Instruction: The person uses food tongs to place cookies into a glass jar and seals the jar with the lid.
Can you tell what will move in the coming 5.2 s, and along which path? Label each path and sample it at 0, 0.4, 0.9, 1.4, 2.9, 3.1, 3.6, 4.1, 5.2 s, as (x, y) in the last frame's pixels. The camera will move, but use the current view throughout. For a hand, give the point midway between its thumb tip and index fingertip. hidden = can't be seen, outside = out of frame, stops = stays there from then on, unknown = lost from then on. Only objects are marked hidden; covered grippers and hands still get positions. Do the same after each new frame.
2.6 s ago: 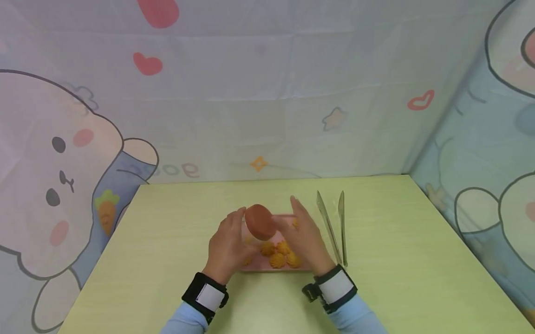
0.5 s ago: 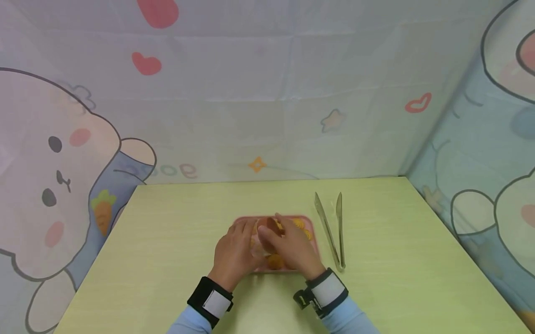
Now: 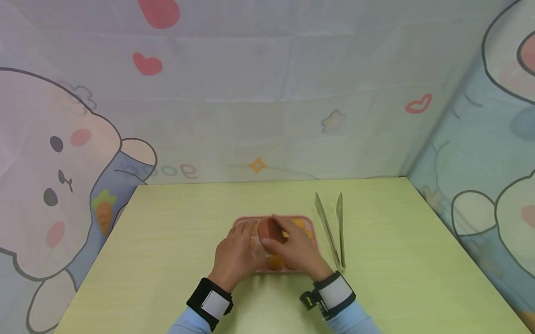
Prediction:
red-brown jar lid: (270, 232) (270, 232) (270, 233) (270, 232) (270, 235) (270, 235) (277, 229) (321, 214) (373, 234)
left hand: (270, 232) (271, 231) (269, 232) (269, 232) (269, 233) (269, 233) (267, 231) (263, 230) (259, 228)
right hand: (274, 223) (276, 218) (271, 219) (274, 222) (273, 217) (272, 221) (281, 220) (323, 204) (370, 226)

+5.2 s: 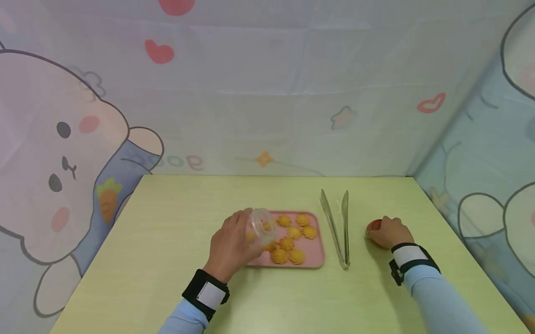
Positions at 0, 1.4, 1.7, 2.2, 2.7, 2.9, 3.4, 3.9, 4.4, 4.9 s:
clear glass jar: (259, 229) (258, 229) (257, 229) (255, 228) (242, 223) (236, 221) (224, 219) (219, 220) stops
left hand: (265, 223) (265, 223) (264, 224) (260, 222) (251, 218) (246, 216) (235, 215) (231, 215) (224, 215) (220, 215)
right hand: (376, 225) (353, 211) (346, 215) (339, 222) stops

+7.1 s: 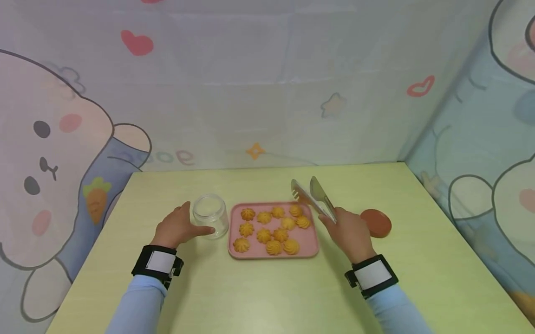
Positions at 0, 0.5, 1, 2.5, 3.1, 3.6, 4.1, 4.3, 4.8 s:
metal food tongs: (322, 208) (316, 212) (315, 214) (323, 225) stops
right hand: (329, 217) (324, 222) (323, 225) (334, 233) stops

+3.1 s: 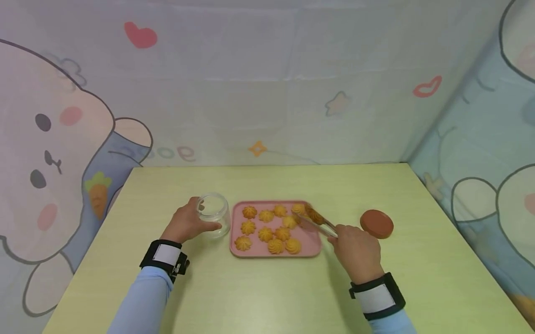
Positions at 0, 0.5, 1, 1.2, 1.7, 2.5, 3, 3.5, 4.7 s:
metal food tongs: (324, 226) (323, 228) (324, 229) (324, 228) (327, 229) (315, 214) (288, 203) (253, 198) (239, 201)
yellow swirl cookie: (305, 222) (305, 222) (305, 221) (305, 221) (305, 218) (293, 201) (264, 190) (230, 189) hidden
right hand: (335, 235) (333, 236) (334, 238) (335, 238) (337, 236) (326, 222) (298, 208) (273, 208) (260, 214)

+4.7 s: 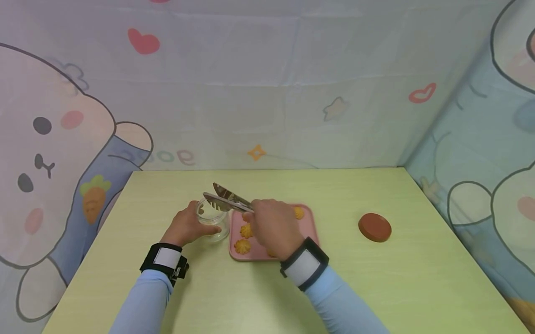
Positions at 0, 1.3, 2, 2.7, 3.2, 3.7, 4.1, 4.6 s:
metal food tongs: (238, 204) (295, 202) (314, 211) (316, 217) (315, 218) stops
right hand: (259, 217) (307, 211) (325, 221) (327, 226) (326, 228) stops

